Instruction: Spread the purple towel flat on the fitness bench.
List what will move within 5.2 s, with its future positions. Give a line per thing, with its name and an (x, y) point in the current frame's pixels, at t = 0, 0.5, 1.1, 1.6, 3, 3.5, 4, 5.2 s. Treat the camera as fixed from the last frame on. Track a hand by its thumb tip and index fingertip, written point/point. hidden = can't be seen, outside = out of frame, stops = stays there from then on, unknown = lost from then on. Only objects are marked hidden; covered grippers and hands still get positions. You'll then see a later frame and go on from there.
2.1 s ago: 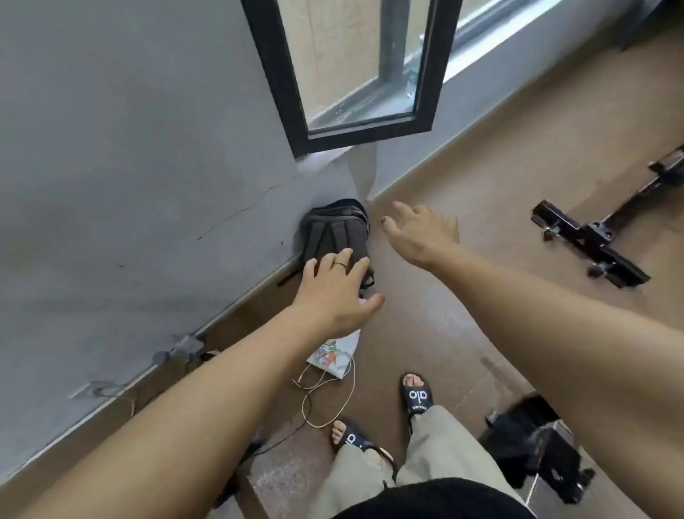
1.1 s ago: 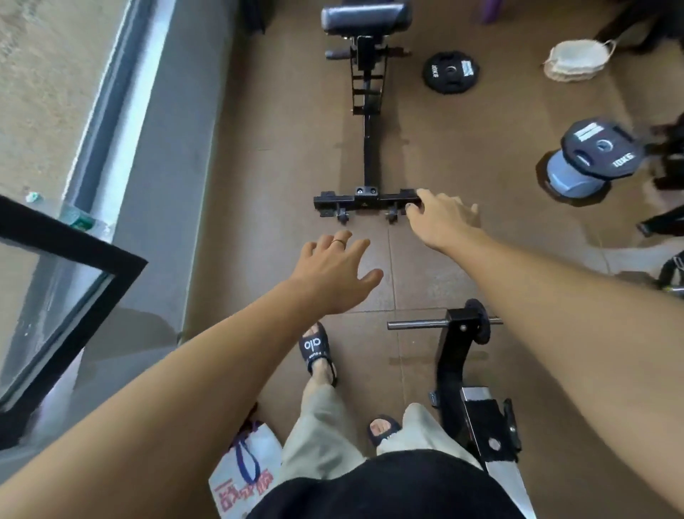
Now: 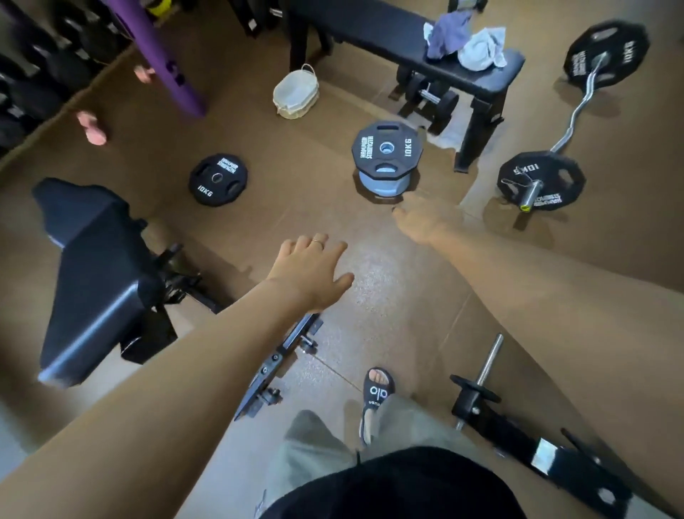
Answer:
purple towel: (449, 34) (449, 34) (449, 34) (449, 34) (449, 29) (443, 14) (429, 29) outside
left hand: (352, 270)/(343, 241) (395, 88)/(390, 79) outside outside (441, 29)/(436, 26) (446, 7)/(445, 2) (421, 16)/(416, 14) outside
right hand: (398, 206)/(404, 213) (434, 57)/(438, 66) outside outside (443, 21)/(444, 25) outside (441, 22)/(445, 18) (429, 32)/(439, 17)

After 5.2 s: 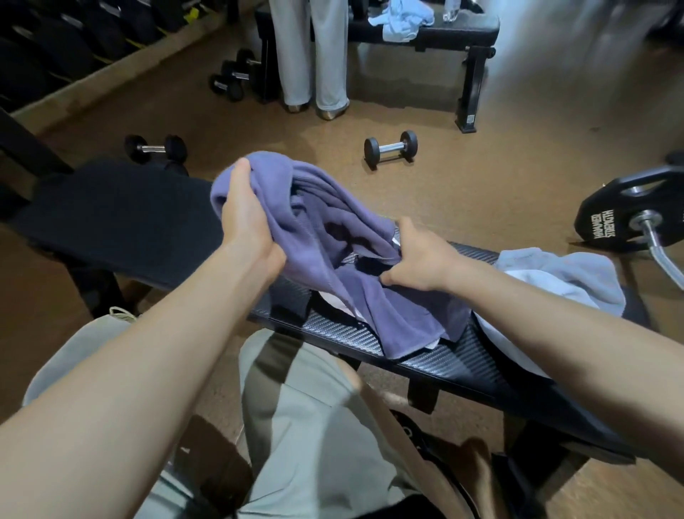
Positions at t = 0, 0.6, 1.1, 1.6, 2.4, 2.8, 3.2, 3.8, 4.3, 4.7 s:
purple towel: (305, 225) (252, 232) (196, 239) (210, 237) (205, 262) (207, 261) (211, 205) (218, 194) (237, 238) (233, 257)
left hand: (256, 167)/(279, 179) (201, 168)/(228, 182) (142, 167)/(189, 183) (187, 229)/(173, 205) (123, 205)/(117, 222) (113, 223)/(109, 222) (108, 131)/(96, 149) (110, 182)/(106, 182) (89, 272)/(113, 243) (90, 278)/(92, 264)
right hand: (383, 278)/(397, 235) (361, 277)/(369, 238) (292, 276)/(292, 212) (216, 184)/(224, 190) (237, 211)/(237, 213) (245, 215)/(249, 219) (278, 139)/(280, 143) (237, 218)/(237, 219) (244, 293)/(253, 301) (178, 184)/(172, 182)

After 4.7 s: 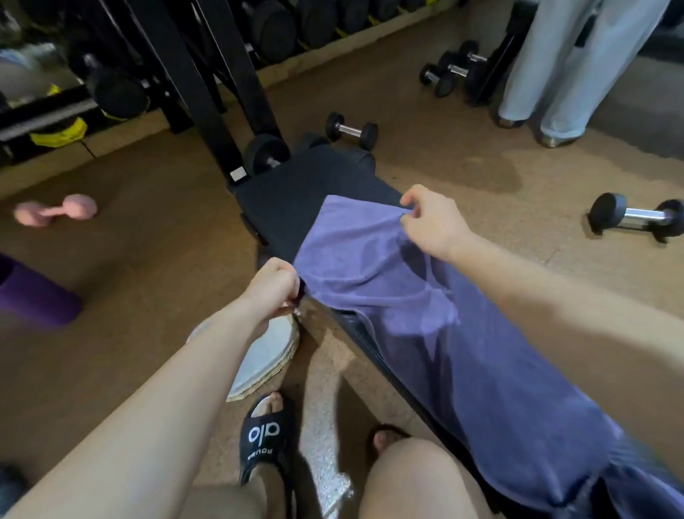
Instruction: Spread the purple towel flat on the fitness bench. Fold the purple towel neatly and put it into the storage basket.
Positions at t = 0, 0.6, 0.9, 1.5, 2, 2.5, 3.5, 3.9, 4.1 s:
purple towel: (444, 337) (438, 332) (430, 313) (413, 302) (408, 299) (408, 300) (419, 289) (429, 307) (434, 311)
left hand: (290, 297)/(297, 281) (296, 270)/(289, 255) (271, 248)/(260, 228) (271, 233)/(256, 241) (245, 235)/(253, 219) (318, 227)/(298, 205) (508, 452)/(515, 432) (502, 501)/(499, 492) (513, 512)/(513, 500)
right hand: (412, 218)/(403, 211) (358, 210)/(362, 213) (371, 175)/(375, 167) (367, 168)/(367, 158) (336, 183)/(342, 170) (329, 180)/(337, 160) (557, 304)/(568, 315) (597, 316)/(593, 303) (618, 328)/(612, 306)

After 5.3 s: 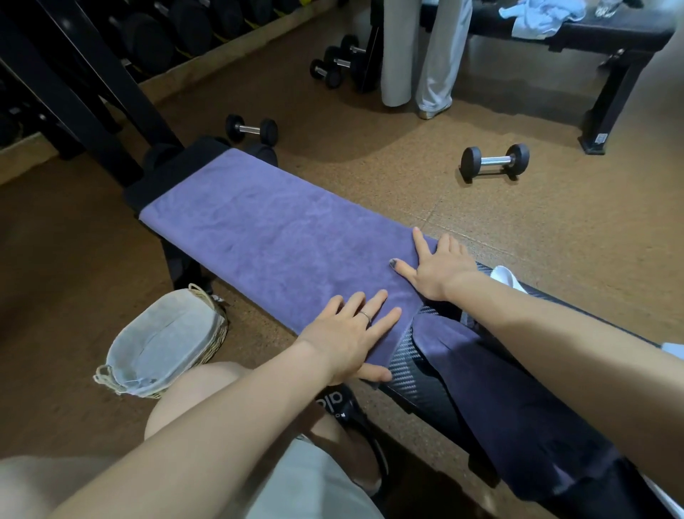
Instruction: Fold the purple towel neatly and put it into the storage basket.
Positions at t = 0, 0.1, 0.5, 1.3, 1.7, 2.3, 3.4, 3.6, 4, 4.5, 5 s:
purple towel: (294, 246) (294, 246) (294, 246) (294, 246) (294, 246) (294, 246) (294, 246) (294, 246) (294, 246) (282, 247) (276, 244)
left hand: (390, 368)/(398, 301) (390, 372)/(399, 302) (387, 386)/(405, 317) (315, 322)/(310, 265) (366, 364)/(378, 290) (374, 379)/(397, 309) (210, 213)/(188, 192) (208, 210)/(186, 191) (169, 211)/(145, 198) (144, 209)/(130, 201) (135, 218)/(132, 209)
right hand: (394, 261)/(419, 229) (391, 257)/(422, 223) (399, 248)/(416, 223) (346, 295)/(366, 265) (384, 243)/(402, 234) (377, 228)/(390, 210) (224, 168)/(225, 155) (227, 156)/(235, 143) (223, 154)/(236, 142) (235, 148)/(245, 144) (234, 150)/(232, 146)

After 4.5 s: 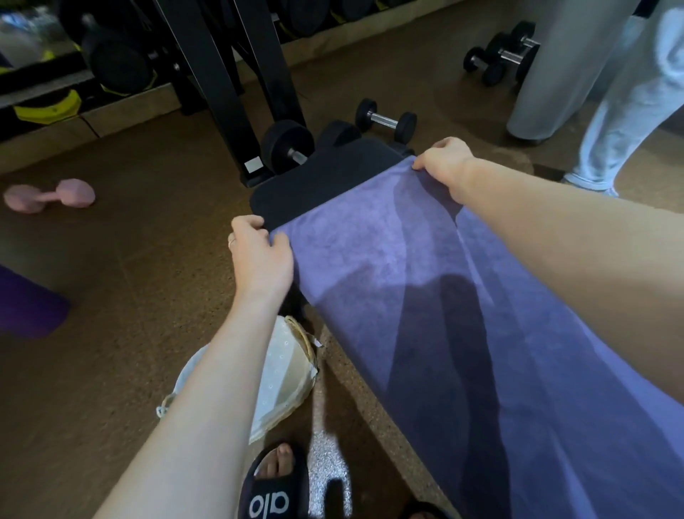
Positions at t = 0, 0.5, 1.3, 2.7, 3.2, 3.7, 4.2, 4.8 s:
purple towel: (465, 348) (453, 338) (513, 371) (531, 389) (527, 388) (595, 442) (591, 478) outside
left hand: (276, 233)/(260, 215) (260, 240)/(259, 226) (241, 174)/(253, 183) outside outside outside outside (207, 510)/(244, 515)
right hand: (416, 163)/(426, 156) (410, 165)/(406, 155) (521, 77)/(521, 63) outside outside outside outside outside

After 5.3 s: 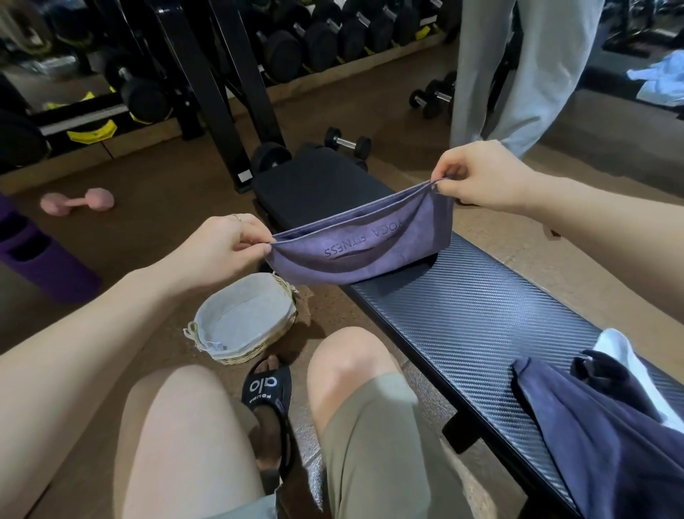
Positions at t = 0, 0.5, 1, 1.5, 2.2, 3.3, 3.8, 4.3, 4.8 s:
purple towel: (363, 238) (359, 229) (360, 224) (359, 222) (352, 210) (415, 164) (401, 250) (403, 255) (401, 258)
left hand: (266, 248)/(276, 251) (254, 227)/(268, 222) (255, 212)/(268, 204) (253, 203)/(266, 194) (246, 178)/(258, 170) (321, 161)/(331, 159) (299, 259)/(309, 260) (304, 262)/(315, 259) (388, 260)/(387, 235)
right hand: (438, 184)/(434, 186) (445, 181)/(451, 183) (447, 180)/(457, 175) (447, 187)/(454, 182) (446, 160)/(444, 158) (506, 206)/(506, 203) (446, 336)/(444, 332) (425, 352)/(428, 339) (409, 276)/(430, 263)

